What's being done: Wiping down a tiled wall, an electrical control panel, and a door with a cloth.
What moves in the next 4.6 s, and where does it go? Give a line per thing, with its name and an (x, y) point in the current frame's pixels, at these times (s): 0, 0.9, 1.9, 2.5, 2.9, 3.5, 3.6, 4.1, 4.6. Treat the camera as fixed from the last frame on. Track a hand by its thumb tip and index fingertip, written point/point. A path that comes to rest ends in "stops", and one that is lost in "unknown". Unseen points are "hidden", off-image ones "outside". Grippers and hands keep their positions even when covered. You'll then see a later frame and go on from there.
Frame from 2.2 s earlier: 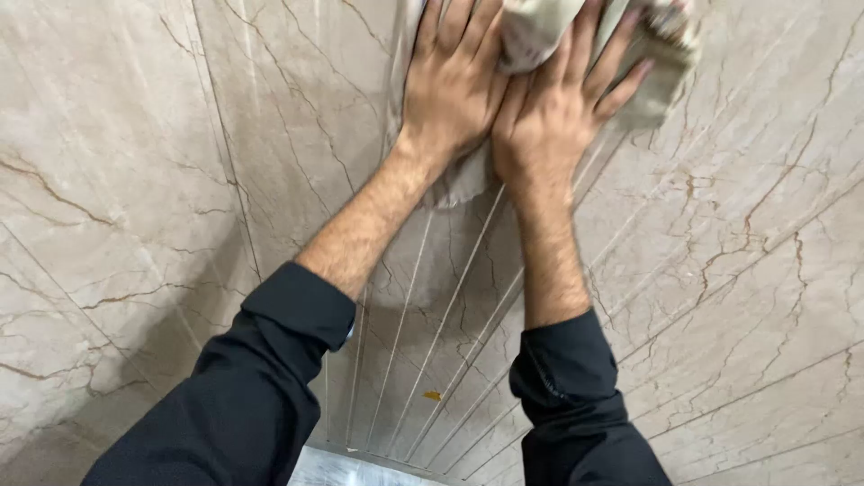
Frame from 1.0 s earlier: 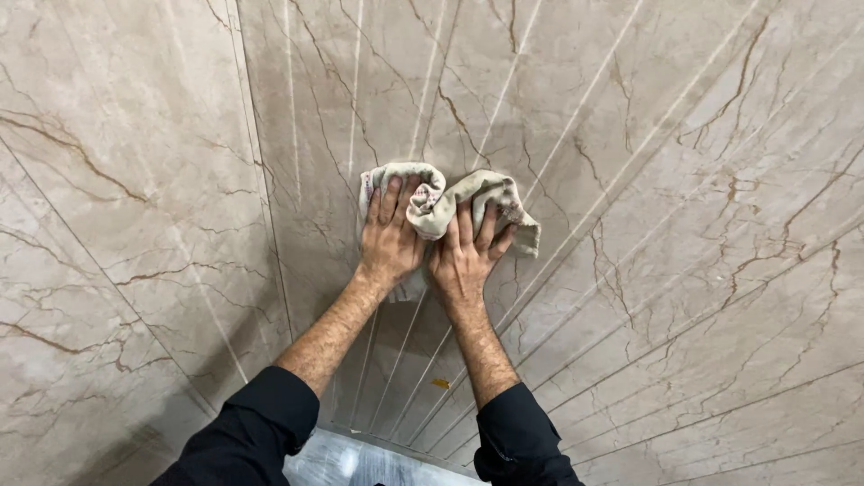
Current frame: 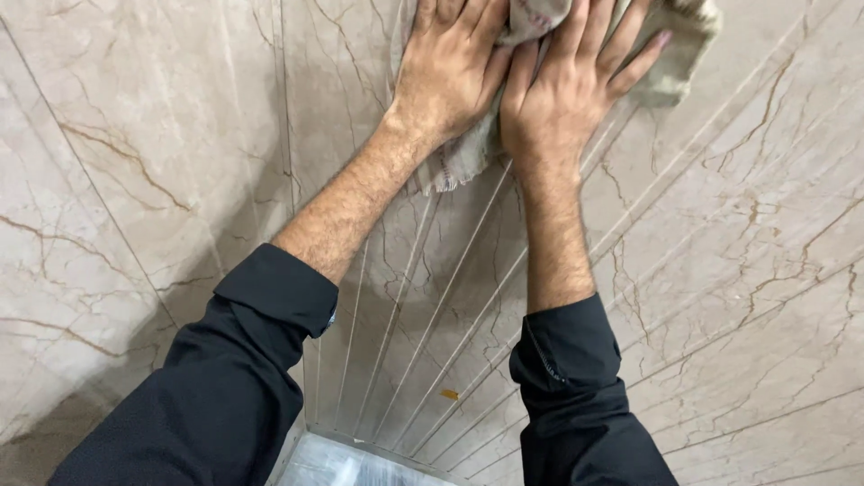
beige cleaning cloth: (535, 19) (409, 220) outside (372, 189) (377, 145) outside outside (335, 137) (298, 161)
left hand: (508, 48)/outside (405, 235)/(398, 196) unknown
right hand: (532, 43)/outside (415, 238)/(430, 208) outside (376, 206)/(396, 175) (381, 168)/(405, 133) outside outside (349, 159)/(364, 123) (291, 205)/(288, 161)

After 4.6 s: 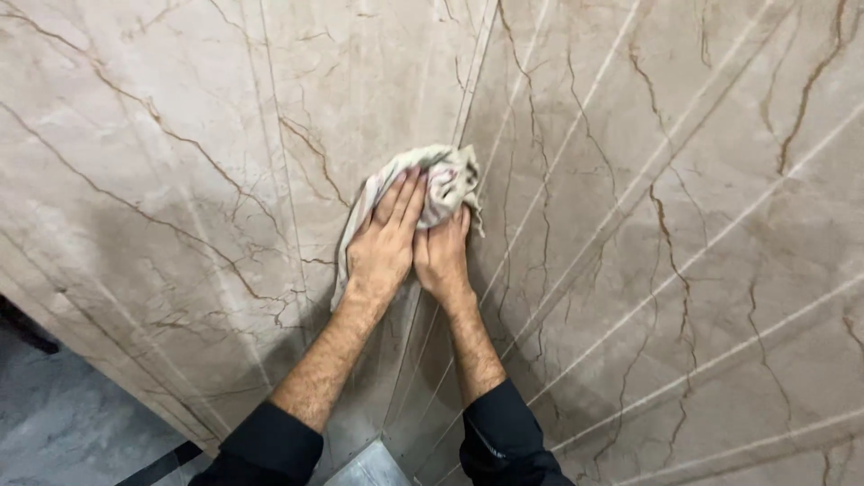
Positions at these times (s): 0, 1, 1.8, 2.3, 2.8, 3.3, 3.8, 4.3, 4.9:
beige cleaning cloth: (435, 192) (403, 119) (318, 67) (257, 17) (207, 256) (78, 31) (100, 116) (142, 319) (141, 320)
left hand: (414, 225)/(419, 175) (382, 159)/(379, 102) (309, 126)/(268, 47) (249, 102)/outside (218, 276)/(162, 235) (68, 128)/outside (66, 183)/(8, 100) (168, 345)/(151, 306) (145, 355)/(146, 304)
right hand: (417, 228)/(430, 189) (388, 166)/(397, 151) (302, 127)/(333, 45) (250, 75)/outside (206, 272)/(221, 211) (77, 107)/outside (101, 171)/(129, 64) (131, 349)/(133, 292) (120, 350)/(139, 293)

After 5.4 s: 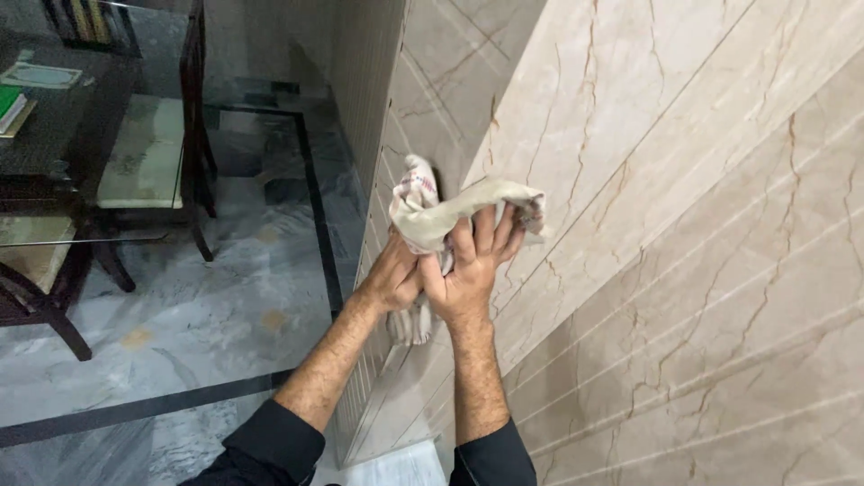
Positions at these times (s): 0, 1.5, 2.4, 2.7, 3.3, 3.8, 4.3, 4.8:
beige cleaning cloth: (437, 220) (487, 13) (485, 17) outside outside (482, 71) (438, 170) outside
left hand: (432, 258)/(439, 211) (461, 103)/(467, 41) (466, 99)/(470, 29) (474, 80)/outside (464, 14)/outside (459, 115)/(486, 61) (426, 201)/(454, 153) (486, 37)/outside
right hand: (424, 251)/(458, 211) (463, 66)/outside (455, 79)/outside (464, 58)/outside (458, 10)/outside (459, 99)/(500, 47) (420, 178)/(450, 154) outside

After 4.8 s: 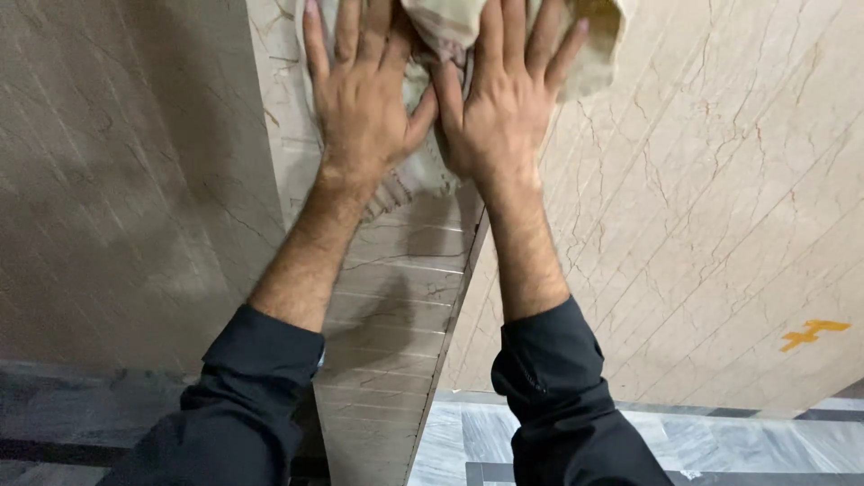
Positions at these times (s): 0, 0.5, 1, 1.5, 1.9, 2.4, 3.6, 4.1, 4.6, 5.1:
beige cleaning cloth: (445, 34) (381, 182) (426, 264) (474, 242) (512, 236) (570, 242) (755, 247) (862, 298) outside outside
left hand: (437, 85)/(405, 33) (398, 214)/(370, 165) (425, 281)/(417, 247) (481, 273)/(487, 250) (508, 269)/(521, 250) (549, 259)/(561, 242) (727, 245)/(742, 235) (827, 287)/(849, 282) outside outside
right hand: (440, 59)/outside (387, 214)/(395, 160) (425, 279)/(451, 254) (486, 270)/(476, 252) (513, 262)/(510, 241) (568, 262)/(573, 242) (744, 259)/(781, 253) (850, 316)/outside outside outside

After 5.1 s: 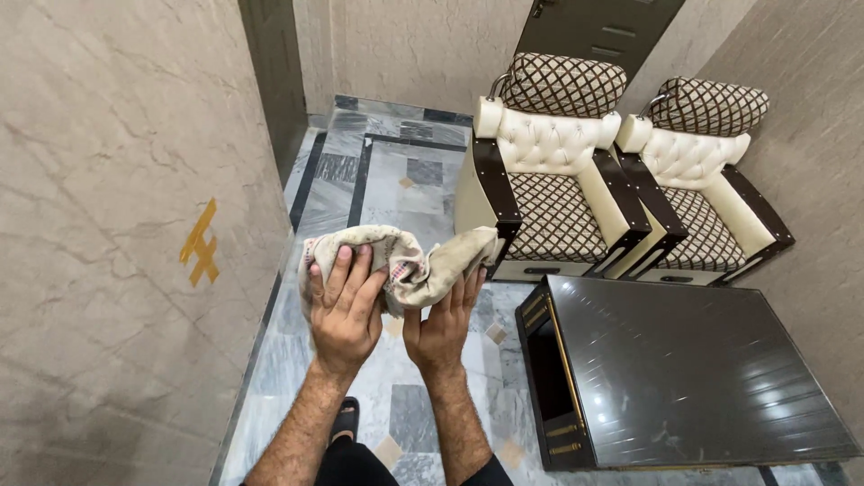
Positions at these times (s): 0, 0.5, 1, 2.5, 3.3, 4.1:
beige cleaning cloth: (405, 270) (405, 137) (409, 102) outside outside outside
left hand: (373, 287)/(382, 267) (376, 145)/(386, 129) (387, 108)/(394, 91) outside outside outside
right hand: (408, 293)/(445, 261) (410, 162)/(438, 136) (413, 125)/(435, 103) (444, 10)/outside outside outside

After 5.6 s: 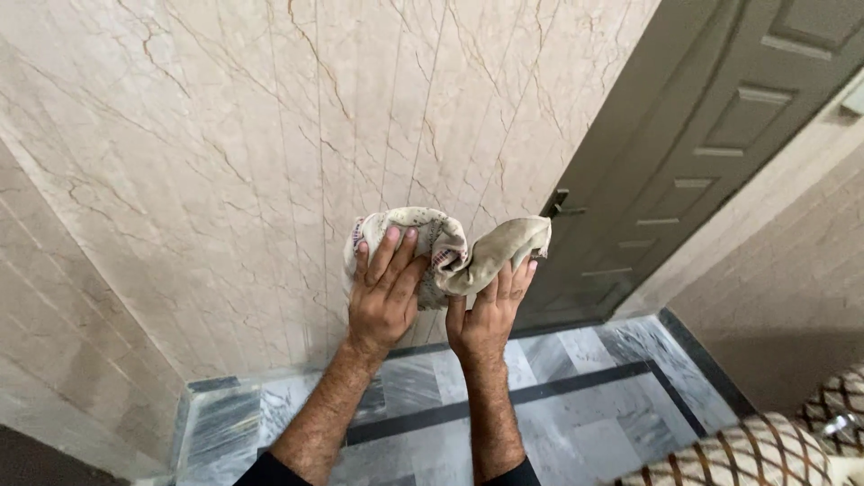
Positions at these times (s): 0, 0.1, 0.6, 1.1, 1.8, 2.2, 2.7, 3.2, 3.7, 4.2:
beige cleaning cloth: (447, 259) (449, 238) (472, 190) (510, 174) (551, 153) (584, 157) (643, 162) (682, 174) (708, 179) (745, 170)
left hand: (411, 273)/(424, 253) (417, 253)/(429, 234) (445, 200)/(454, 183) (482, 180)/(493, 168) (531, 155)/(536, 149) (564, 159)/(570, 153) (623, 165)/(629, 158) (661, 176)/(670, 169) (688, 180)/(696, 174) (726, 170)/(733, 165)
right hand: (455, 284)/(490, 255) (458, 263)/(489, 236) (478, 211)/(504, 188) (515, 194)/(539, 170) (555, 173)/(579, 155) (586, 178)/(613, 161) (644, 181)/(672, 165) (683, 194)/(713, 177) (709, 198)/(740, 183) (746, 188)/(775, 174)

